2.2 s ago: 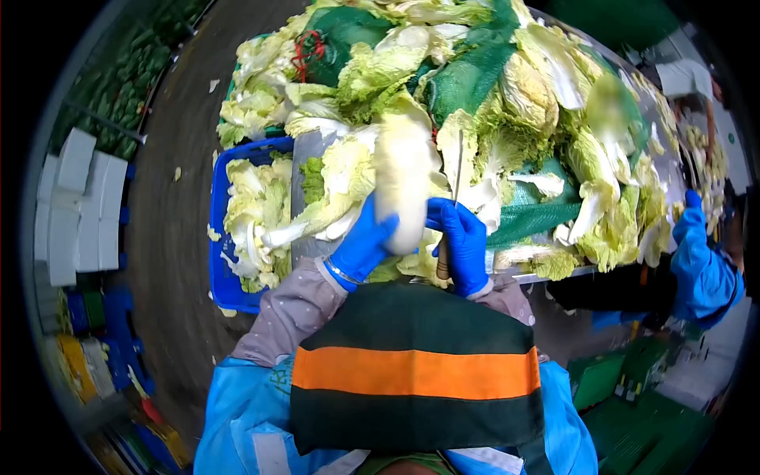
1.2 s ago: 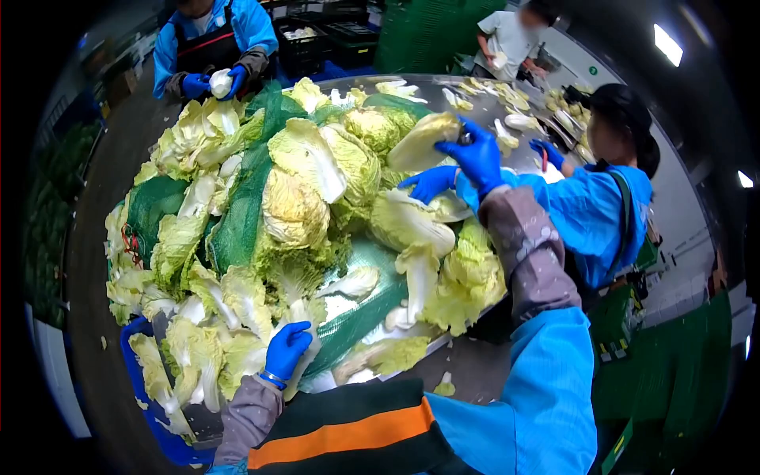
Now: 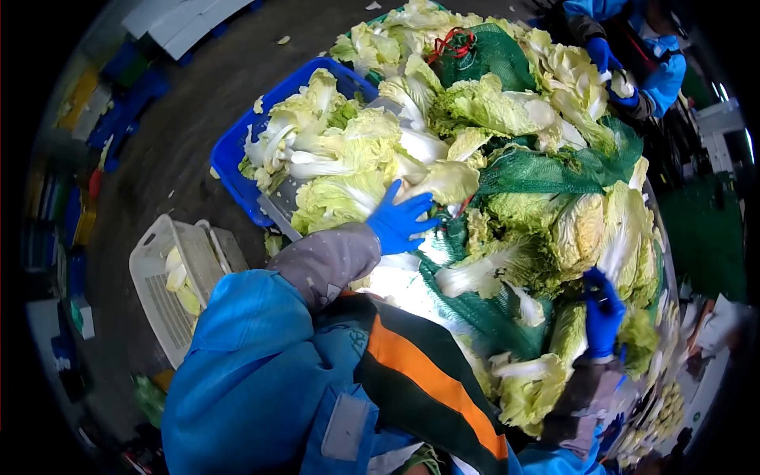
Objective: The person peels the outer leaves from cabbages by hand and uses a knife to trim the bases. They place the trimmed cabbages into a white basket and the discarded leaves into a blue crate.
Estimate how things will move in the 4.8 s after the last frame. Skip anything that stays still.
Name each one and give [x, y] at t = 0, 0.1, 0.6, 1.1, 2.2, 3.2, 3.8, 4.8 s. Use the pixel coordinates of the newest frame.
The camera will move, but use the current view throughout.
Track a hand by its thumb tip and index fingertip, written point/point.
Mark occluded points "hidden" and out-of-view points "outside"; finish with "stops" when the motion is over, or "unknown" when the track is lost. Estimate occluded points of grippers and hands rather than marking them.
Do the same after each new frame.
curved knife with wooden handle: hidden hidden [439, 343] [472, 371] [449, 363] [394, 253] [393, 246] [449, 235]
yellowish napa cabbage: [578, 232] [578, 232] [578, 232] [578, 239] [413, 245] [367, 219] [361, 186] [396, 230]
bunch of loose cabbage leaves: [356, 169] [342, 153] [291, 118] stops
left hand: [417, 235]/[435, 222] [401, 213]/[422, 200] [443, 106]/[457, 99] [590, 220]/[571, 199] [371, 244]/[412, 220] [358, 233]/[373, 203] [368, 149]/[376, 122] [374, 272]/[432, 195]
right hand: [589, 292]/[593, 271] [536, 309]/[540, 287] [414, 339]/[417, 327] [449, 362]/[453, 359] [445, 359]/[455, 356] [385, 267]/[394, 261] [388, 266]/[395, 265] [386, 253]/[436, 227]

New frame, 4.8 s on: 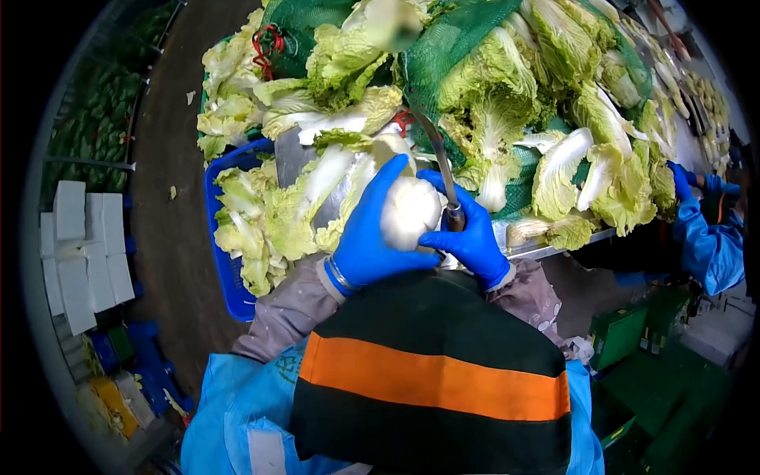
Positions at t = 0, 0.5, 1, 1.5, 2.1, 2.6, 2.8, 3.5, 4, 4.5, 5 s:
curved knife with wooden handle: [445, 172] hidden hidden hidden hidden [512, 139] [514, 134] [507, 148] [519, 161] [529, 172] [503, 163]
yellowish napa cabbage: [407, 214] [400, 205] [398, 216] [379, 223] [471, 143] [461, 132] [461, 149] [454, 117] [439, 174] [431, 165] [430, 161]
left hand: [431, 262]/[399, 162] [414, 236]/[372, 165] [388, 255]/[395, 173] [397, 250]/[360, 190] [487, 217]/[433, 127] [470, 204]/[419, 143] [411, 181]/[411, 171] [440, 191]/[396, 149] [348, 150]/[363, 160] [412, 112]/[420, 98] [383, 150]/[335, 87]
right hand: [423, 241]/[429, 177] [402, 227]/[416, 170] [429, 219]/[423, 181] [415, 222]/[415, 192] [527, 158]/[473, 121] [481, 182]/[481, 124] [498, 174]/[464, 142] [479, 209]/[476, 160] [467, 216]/[453, 188] [494, 188]/[486, 162] [481, 202]/[456, 181]

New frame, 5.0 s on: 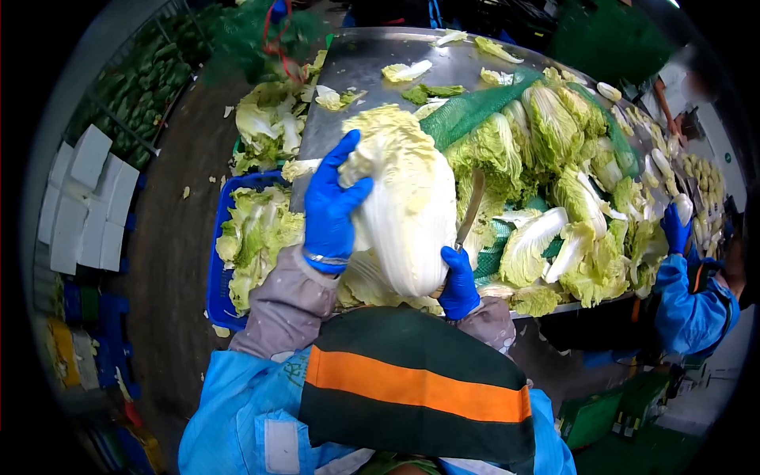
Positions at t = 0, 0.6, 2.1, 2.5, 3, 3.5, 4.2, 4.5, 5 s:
curved knife with wooden handle: [468, 220] [488, 226] [473, 236] [469, 241] [464, 247] [459, 224] [319, 292] [269, 315] [267, 251]
yellowish napa cabbage: [406, 204] [452, 196] [443, 215] [428, 236] [445, 216] [422, 244] [396, 221] [228, 331] [217, 436]
left hand: [371, 183]/[352, 136] [460, 258]/[409, 180] [404, 226]/[414, 236] [336, 186]/[361, 193] [428, 250]/[400, 211] [354, 172]/[346, 157] [308, 269]/[313, 252] [253, 359]/[244, 332] [253, 332]/[234, 324]
right hand: [444, 247]/[428, 231] [459, 227]/[454, 223] [449, 256]/[444, 229] [457, 267]/[429, 255] [431, 261]/[432, 242] [442, 285]/[422, 252] [437, 272]/[424, 237] [295, 339]/[268, 309] [282, 294]/[273, 272]

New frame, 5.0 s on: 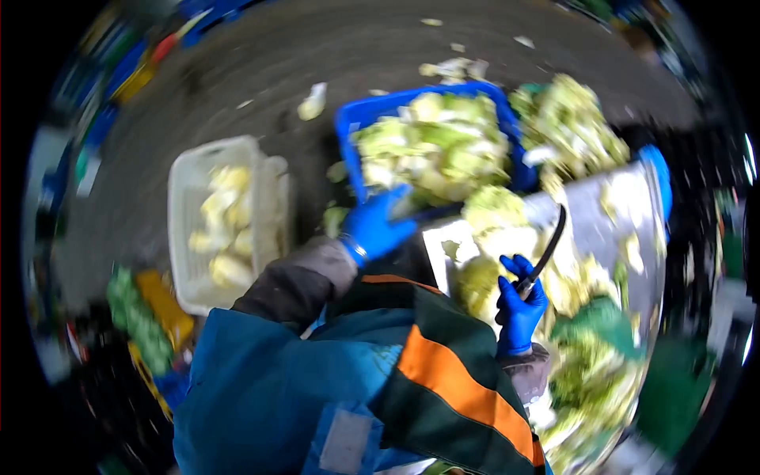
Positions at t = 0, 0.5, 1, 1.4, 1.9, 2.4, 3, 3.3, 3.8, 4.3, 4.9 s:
curved knife with wooden handle: [544, 255] [548, 427] [496, 414] [500, 438] [497, 433] [498, 434] [525, 390] [537, 366] [527, 374] [516, 382] [512, 369]
large pale green napa cabbage: [612, 395] [612, 395] [612, 395] [612, 395] [615, 399] [564, 365] [524, 358] [521, 352] [517, 351] [513, 348] [505, 346]
bunch of pale yellow cabbage leaves: [522, 255] [515, 270] [532, 192] [501, 177] stops
large curled cabbage leaf: hidden hidden hidden hidden hidden hidden [548, 356] [567, 349] [561, 372] stops
left hand: [409, 222]/[405, 191] [495, 372]/[502, 381] [513, 205]/[533, 211] [598, 384]/[610, 362] [595, 409]/[618, 410] [595, 350]/[592, 342] [586, 360]/[586, 344] [511, 356]/[555, 334] [507, 365]/[527, 324] [502, 352]/[538, 329] [497, 345]/[534, 327]
right hand: [503, 281]/[517, 258] [531, 411]/[538, 410] [484, 404]/[486, 402] [493, 431]/[495, 429] [490, 433]/[493, 429] [489, 431]/[492, 428] [518, 376]/[538, 364] [526, 366]/[520, 366] [526, 398]/[535, 395] [506, 391]/[515, 386] [500, 384]/[505, 381]

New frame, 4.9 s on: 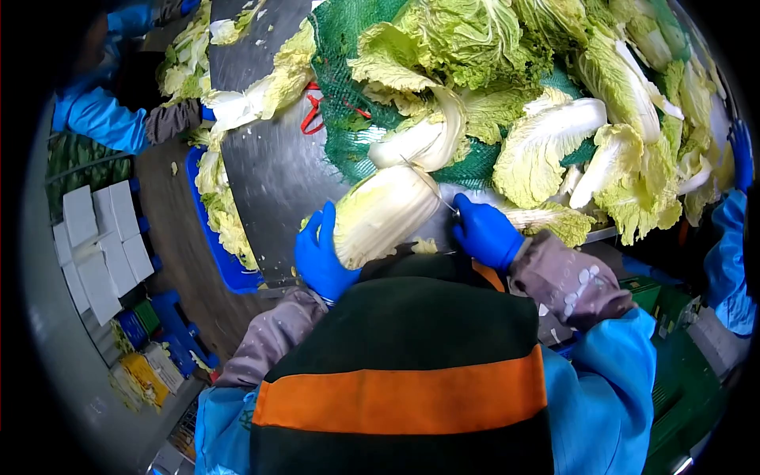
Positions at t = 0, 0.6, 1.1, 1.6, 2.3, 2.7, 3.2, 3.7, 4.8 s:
curved knife with wooden handle: [437, 196] [434, 185] [440, 180] [420, 166] [451, 152] [376, 225] [403, 181] [485, 154] [391, 250]
large pale green napa cabbage: [384, 216] [332, 184] [295, 164] [364, 221] [367, 243] [362, 251] [362, 229] [289, 178] [362, 294]
left hand: [363, 248]/[328, 203] [286, 180]/[274, 165] [284, 179]/[271, 136] [383, 281]/[325, 174] [329, 246]/[317, 192] [312, 222]/[323, 221] [358, 274]/[313, 213] [213, 165]/[220, 128] [392, 321]/[328, 239]
right hand: [455, 224]/[456, 209] [448, 209]/[448, 196] [451, 214]/[448, 203] [387, 239]/[395, 170] [401, 230]/[410, 183] [372, 303]/[367, 226] [382, 269]/[387, 187] [421, 222]/[441, 160] [454, 254]/[449, 256]

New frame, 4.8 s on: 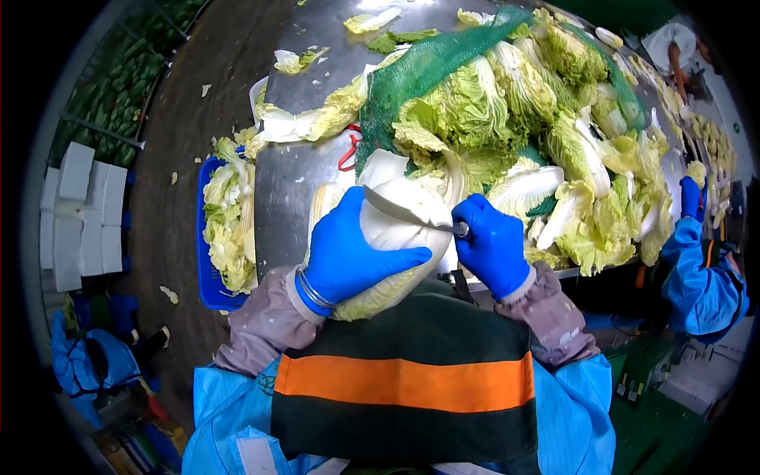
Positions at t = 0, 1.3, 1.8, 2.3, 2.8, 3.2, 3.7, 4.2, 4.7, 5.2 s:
curved knife with wooden handle: [418, 218] [504, 206] [453, 207] [443, 199] [423, 207] [407, 196] [394, 200] [365, 251] [502, 167] [455, 191]
large pale green napa cabbage: [392, 247] [409, 275] [407, 238] [416, 251] [402, 245] [386, 243] [379, 227] [362, 221] [323, 156] [408, 180]
left hand: [421, 252]/[384, 195] [359, 273]/[375, 228] [405, 211]/[412, 183] [406, 229]/[418, 198] [372, 207]/[388, 205] [347, 197]/[352, 203] [393, 260]/[370, 198] [351, 232]/[325, 189] [261, 168]/[249, 142] [408, 248]/[355, 182]
right hand: [459, 226]/[457, 222] [477, 264]/[467, 220] [413, 261]/[424, 210] [425, 232]/[423, 217] [408, 266]/[413, 210] [411, 265]/[397, 202] [385, 250]/[392, 182] [384, 276]/[385, 247] [442, 208]/[451, 167] [423, 214]/[425, 182]

